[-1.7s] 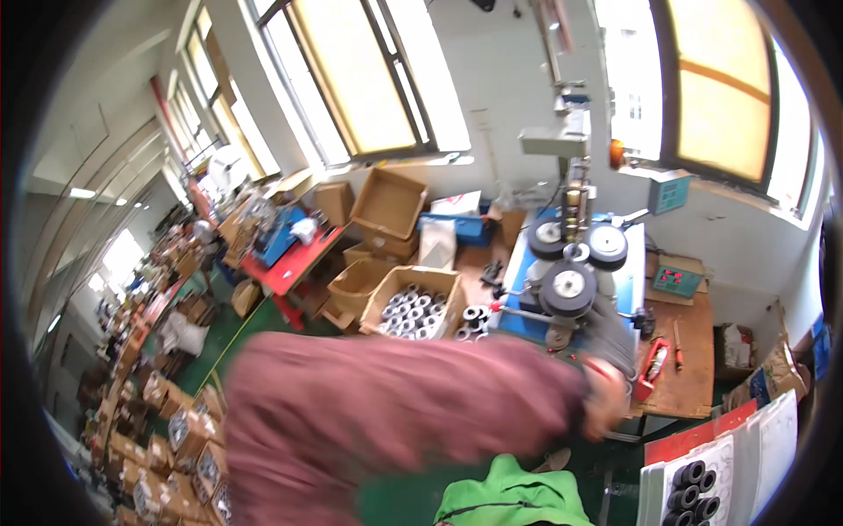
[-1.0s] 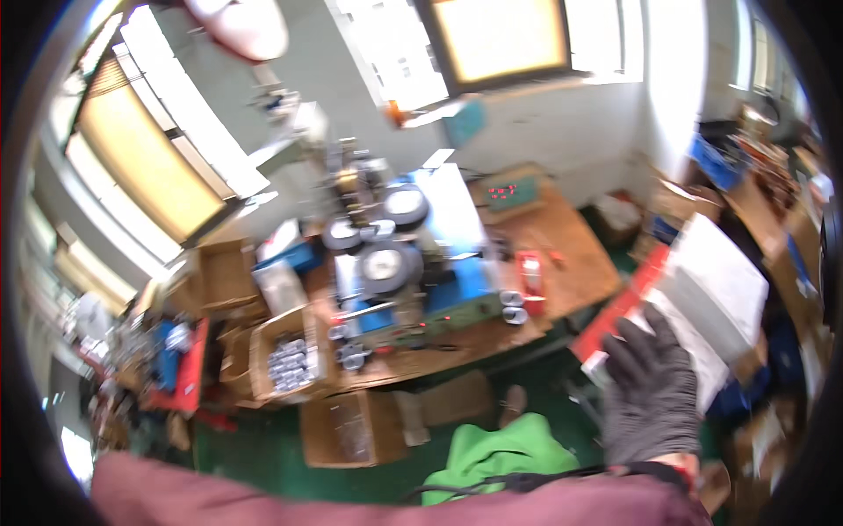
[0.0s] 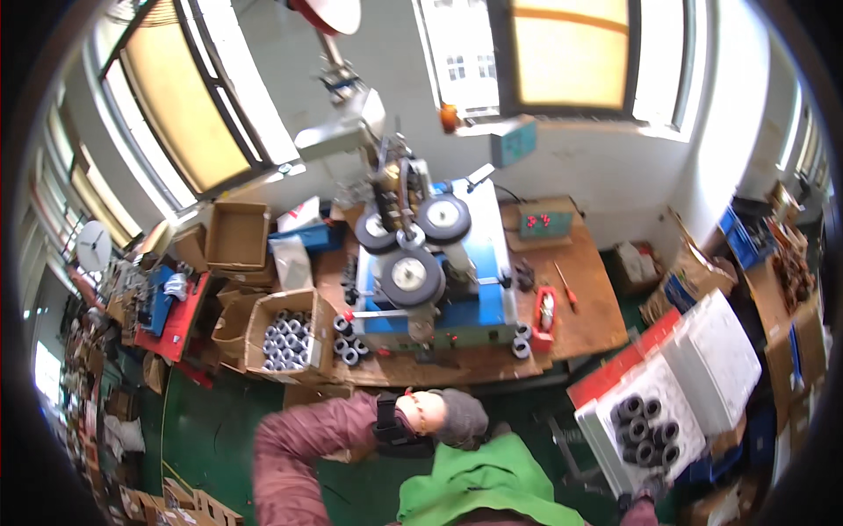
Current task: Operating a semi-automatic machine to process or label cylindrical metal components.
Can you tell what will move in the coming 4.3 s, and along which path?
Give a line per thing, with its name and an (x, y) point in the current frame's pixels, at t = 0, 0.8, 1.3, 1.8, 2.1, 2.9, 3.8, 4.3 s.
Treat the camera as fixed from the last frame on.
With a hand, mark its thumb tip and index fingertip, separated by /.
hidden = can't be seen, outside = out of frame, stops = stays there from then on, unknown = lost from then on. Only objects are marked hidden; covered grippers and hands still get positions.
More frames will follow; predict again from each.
left hand: (465, 446)/(464, 438) (380, 377)/(389, 376) (381, 368)/(396, 371) (349, 398)/(361, 402) (373, 382)/(389, 384) (383, 349)/(401, 349) (383, 352)/(397, 355) (360, 350)/(374, 352)
right hand: (662, 479)/(664, 481) (572, 432)/(573, 441) (474, 408)/(478, 390) (458, 390)/(467, 374) (483, 382)/(495, 370) (559, 441)/(557, 449) (561, 431)/(559, 436) (548, 353)/(550, 357)

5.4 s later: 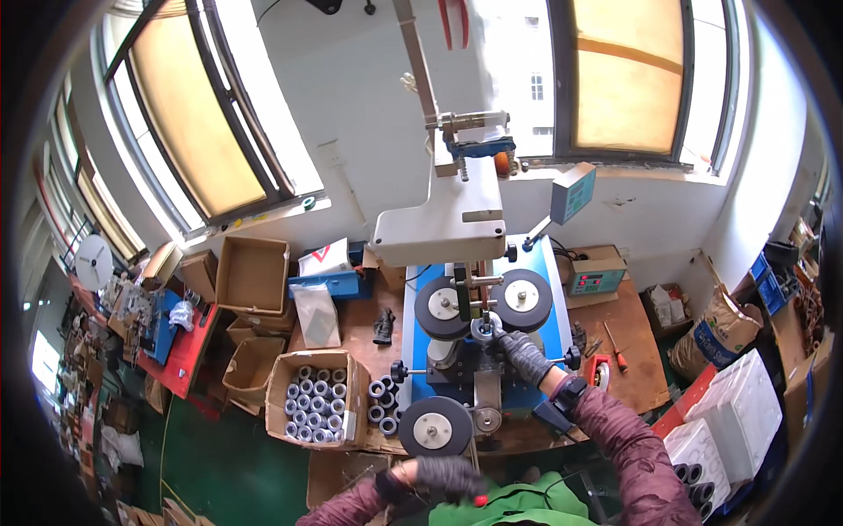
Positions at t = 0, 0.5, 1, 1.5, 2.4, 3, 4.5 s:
silver film-wrapped metal ring: (485, 327) (490, 326) (488, 347) (521, 396) hidden hidden hidden
dark metal ring: hidden hidden hidden hidden (702, 491) (702, 496) (487, 331)
left hand: (470, 494)/(483, 490) (491, 321)/(495, 319) (490, 342)/(493, 341) (533, 398)/(526, 387) (405, 467)/(400, 464) (381, 454)/(376, 450) (445, 354)/(457, 351)
right hand: (494, 335)/(489, 351) (496, 320)/(501, 318) (500, 321)/(499, 320) (503, 367)/(506, 371) (591, 483)/(584, 490) (689, 502)/(714, 494) (481, 348)/(496, 310)

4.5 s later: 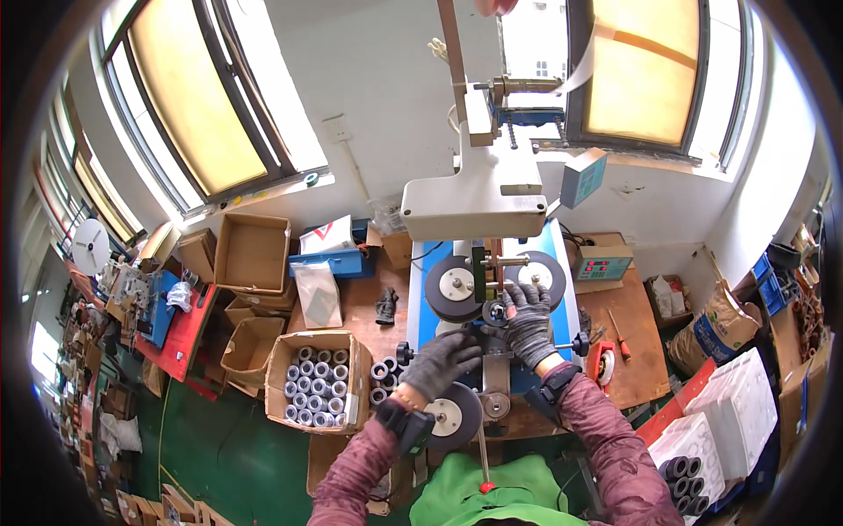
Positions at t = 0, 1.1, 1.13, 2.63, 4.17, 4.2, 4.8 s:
black roller on swing arm with red-knob lever: (445, 417) (445, 417) (445, 417) (504, 349) (500, 358) stops
left hand: (454, 337)/(466, 333) (408, 411)/(417, 406) (425, 428)/(435, 425) (427, 371)/(426, 365) (495, 387)/(497, 378) (490, 376)/(491, 367) (493, 332)/(490, 322)
right hand: (489, 330)/(506, 291) (519, 325)/(507, 300) (518, 325)/(507, 300) (628, 335)/(630, 323) (509, 402)/(510, 396) (512, 398)/(513, 392) (537, 386)/(536, 383)

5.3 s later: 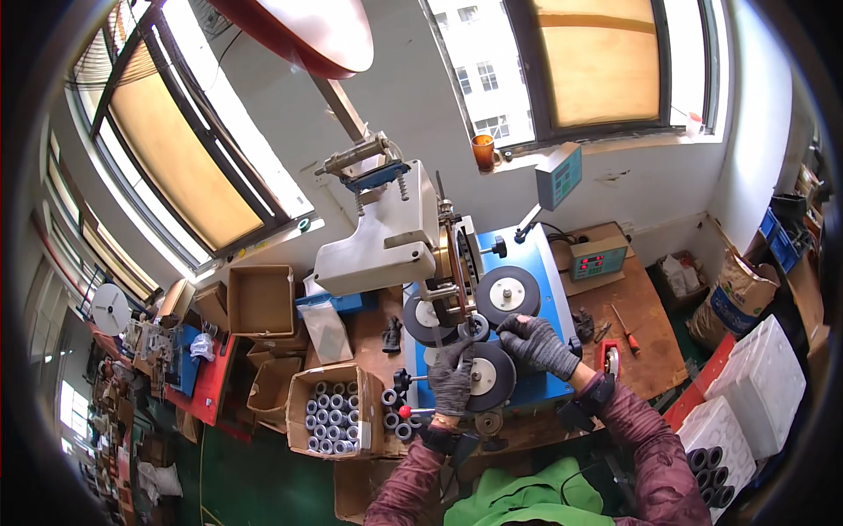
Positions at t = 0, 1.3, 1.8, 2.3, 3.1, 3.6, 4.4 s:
small thread snips: hidden hidden hidden hidden (416, 522) outside outside
left hand: (469, 352)/(468, 342) (491, 396)/(486, 385) (567, 426)/(565, 411) (568, 452)/(563, 438) outside outside outside
right hand: (504, 334)/(504, 331) (481, 303)/(481, 298) (480, 307)/(475, 295) (452, 312)/(450, 304) (502, 296)/(496, 290) (492, 289)/(487, 281) (490, 301)/(486, 295)

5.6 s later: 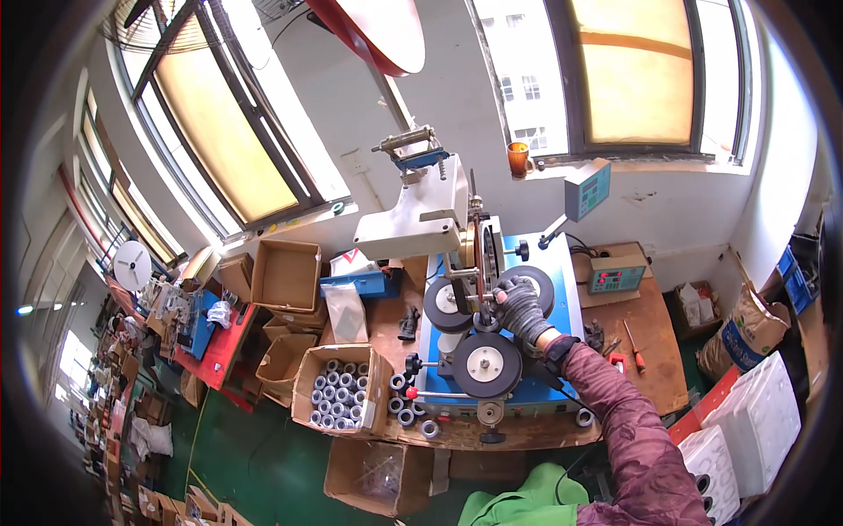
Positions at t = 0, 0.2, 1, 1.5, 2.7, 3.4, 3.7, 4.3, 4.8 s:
silver film-wrapped metal ring: (429, 429) (429, 429) (429, 429) (425, 425) (394, 508) (297, 490) (300, 471) (299, 488) (313, 494)
small thread snips: hidden hidden (506, 449) (504, 478) (419, 498) (325, 461) (311, 458) (351, 459) (326, 490)
left hand: (412, 518)/(419, 525) (414, 524)/outside (511, 476)/(517, 469) (444, 442)/(444, 431) (413, 505)/(402, 490) (309, 493)/(313, 474) (312, 475)/(316, 468) (310, 489)/(313, 490) (325, 499)/(329, 496)
right hand: (494, 307)/(496, 295) (497, 306)/(497, 296) (498, 455)/(491, 455) (505, 477)/(502, 479) outside (327, 471)/(324, 477) (309, 459)/(312, 462) (355, 457)/(364, 468) (334, 489)/(336, 498)

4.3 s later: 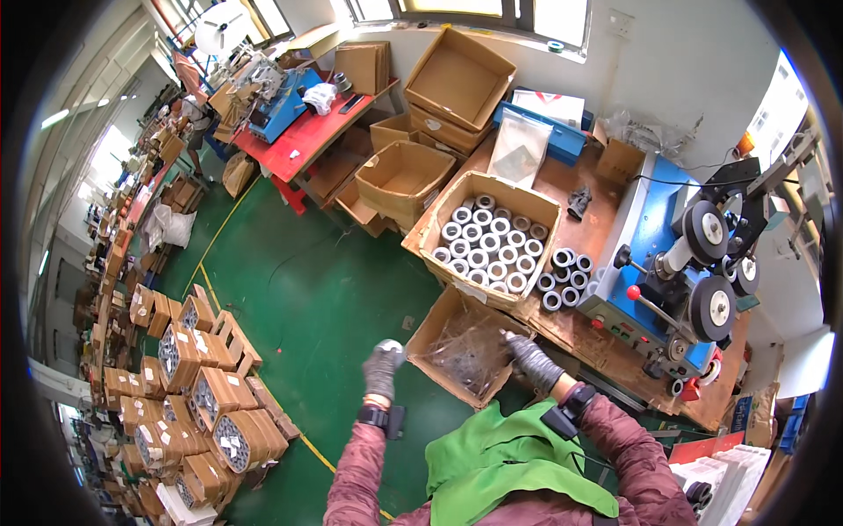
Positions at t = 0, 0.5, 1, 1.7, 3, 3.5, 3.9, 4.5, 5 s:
silver film-wrapped metal ring: (390, 350) (439, 373) (444, 393) (597, 381) (605, 389) (628, 394) (688, 393) (712, 403) (724, 402)
small thread snips: (507, 337) (456, 370) (602, 368) (623, 367) stops
left hand: (393, 349)/(392, 350) (430, 376)/(430, 370) (420, 384)/(422, 383) (574, 374)/(567, 367) (584, 381)/(578, 376) (602, 391)/(595, 383) (650, 401)/(643, 396) (672, 408)/(661, 402) (687, 406)/(681, 400)
right hand: (510, 335)/(504, 349) (456, 367)/(452, 379) (601, 366)/(598, 363) (679, 389)/(684, 391) (676, 392)/(668, 401) (657, 405)/(654, 410) (679, 412)/(672, 412) (681, 413)/(680, 396) (671, 404)/(674, 390)

